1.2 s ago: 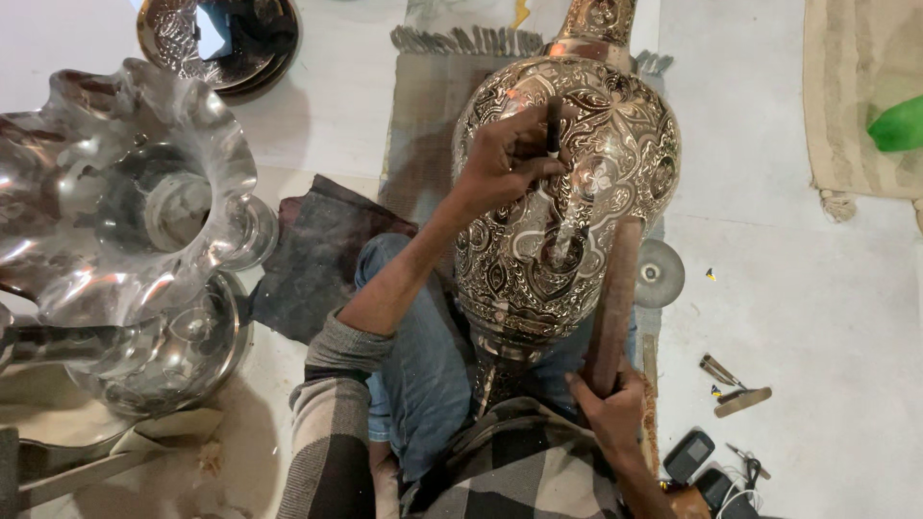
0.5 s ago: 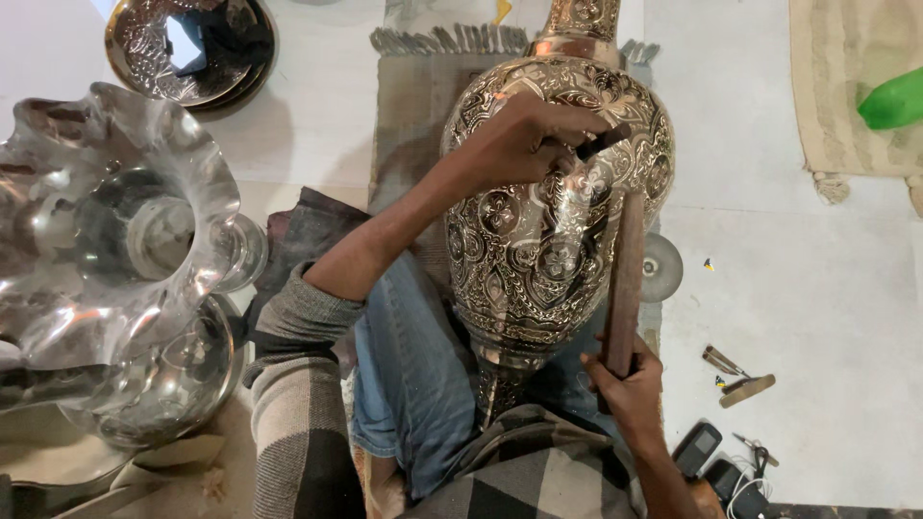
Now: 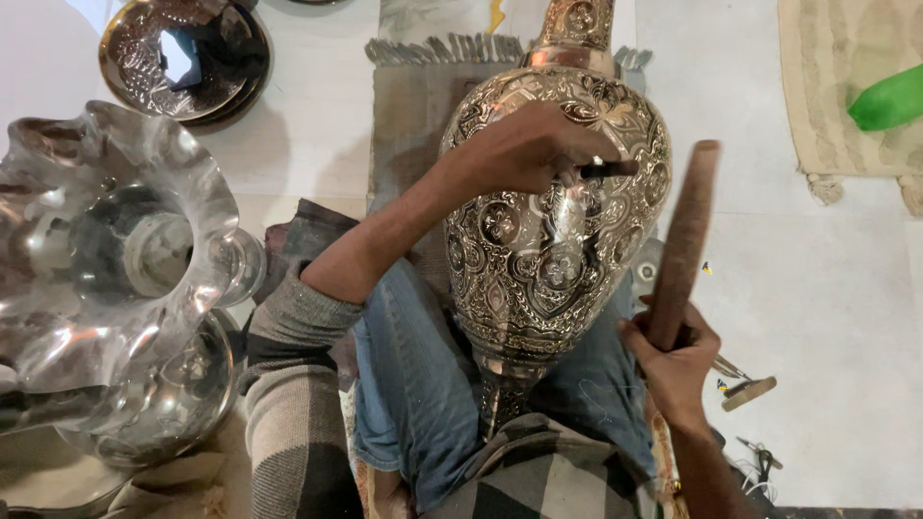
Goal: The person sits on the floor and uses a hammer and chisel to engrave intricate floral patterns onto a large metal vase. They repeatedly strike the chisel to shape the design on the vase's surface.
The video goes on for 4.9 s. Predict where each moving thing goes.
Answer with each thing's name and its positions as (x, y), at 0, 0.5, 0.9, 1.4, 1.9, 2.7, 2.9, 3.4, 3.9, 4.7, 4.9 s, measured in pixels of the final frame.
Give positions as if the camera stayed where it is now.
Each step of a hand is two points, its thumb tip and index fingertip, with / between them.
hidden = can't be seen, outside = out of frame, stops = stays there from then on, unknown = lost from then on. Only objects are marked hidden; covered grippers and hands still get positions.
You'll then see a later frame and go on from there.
wooden mallet stick: (684, 245) (702, 158) (715, 123) (638, 122) (692, 84) (668, 74) (639, 71) (586, 76) (587, 66) (543, 93) (531, 85)
small dark metal chisel: (607, 170) (602, 155) (598, 157) (588, 149) (581, 139) (564, 129) (563, 132) (557, 132) (549, 128) (532, 136) (530, 135)
left hand: (567, 172)/(624, 161) (567, 166)/(605, 153) (558, 167)/(597, 158) (552, 161)/(586, 148) (541, 159)/(580, 134) (535, 155)/(562, 124) (538, 156)/(563, 130) (538, 152)/(555, 125) (534, 163)/(547, 125) (525, 167)/(536, 137) (529, 168)/(537, 144)
right hand: (626, 325)/(644, 304) (677, 245)/(694, 229) (679, 224)/(694, 206) (678, 224)/(692, 196) (679, 180)/(694, 150) (676, 170)/(683, 131) (670, 175)/(686, 137) (682, 165)/(692, 125) (682, 156)/(686, 121) (665, 139)/(658, 104) (647, 133)/(645, 92)

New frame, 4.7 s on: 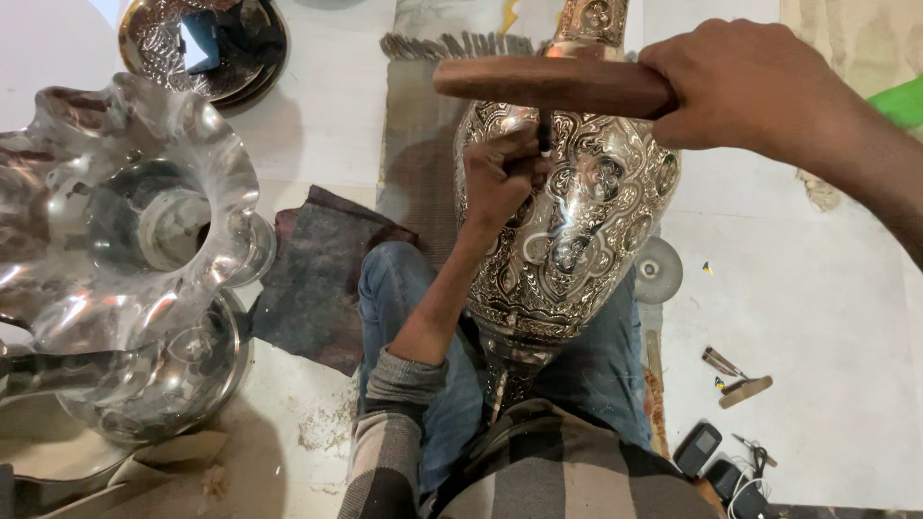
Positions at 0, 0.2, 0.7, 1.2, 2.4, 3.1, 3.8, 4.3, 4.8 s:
wooden mallet stick: (560, 85) (548, 77) (514, 41) (526, 90) (693, 297) (687, 129) (554, 113) (550, 140) (496, 101)
small dark metal chisel: (545, 130) (543, 129) (538, 131) (534, 140) (551, 156) (558, 150) (549, 159) (546, 174) (540, 174)
left hand: (536, 160)/(549, 130) (540, 161)/(550, 137) (544, 163)/(541, 130) (545, 166)/(535, 138) (545, 185)/(544, 148) (549, 176)/(552, 137) (549, 184)/(550, 153) (543, 192)/(542, 156) (550, 193)/(544, 165)
right hand: (677, 133)/(670, 99) (659, 126)/(659, 87) (618, 107)/(629, 56) (636, 123)/(595, 73) (636, 375)/(651, 356) (716, 205)/(718, 161) (662, 185)/(662, 139) (648, 190)/(655, 140) (627, 179)/(624, 127)

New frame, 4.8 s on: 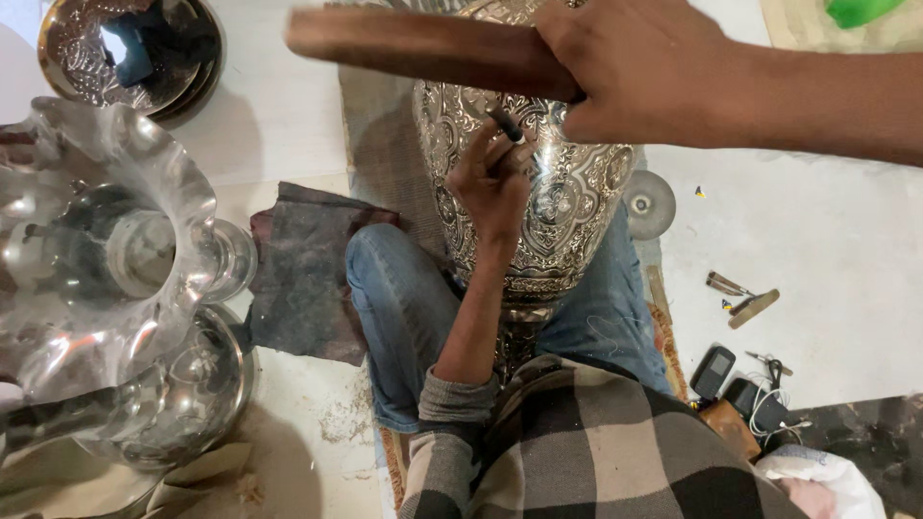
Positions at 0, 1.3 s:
wooden mallet stick: (440, 50) (489, 114)
small dark metal chisel: (506, 125) (517, 147)
left hand: (521, 144)/(508, 114) (521, 160)/(513, 135)
right hand: (597, 112)/(584, 54) (601, 139)/(581, 91)

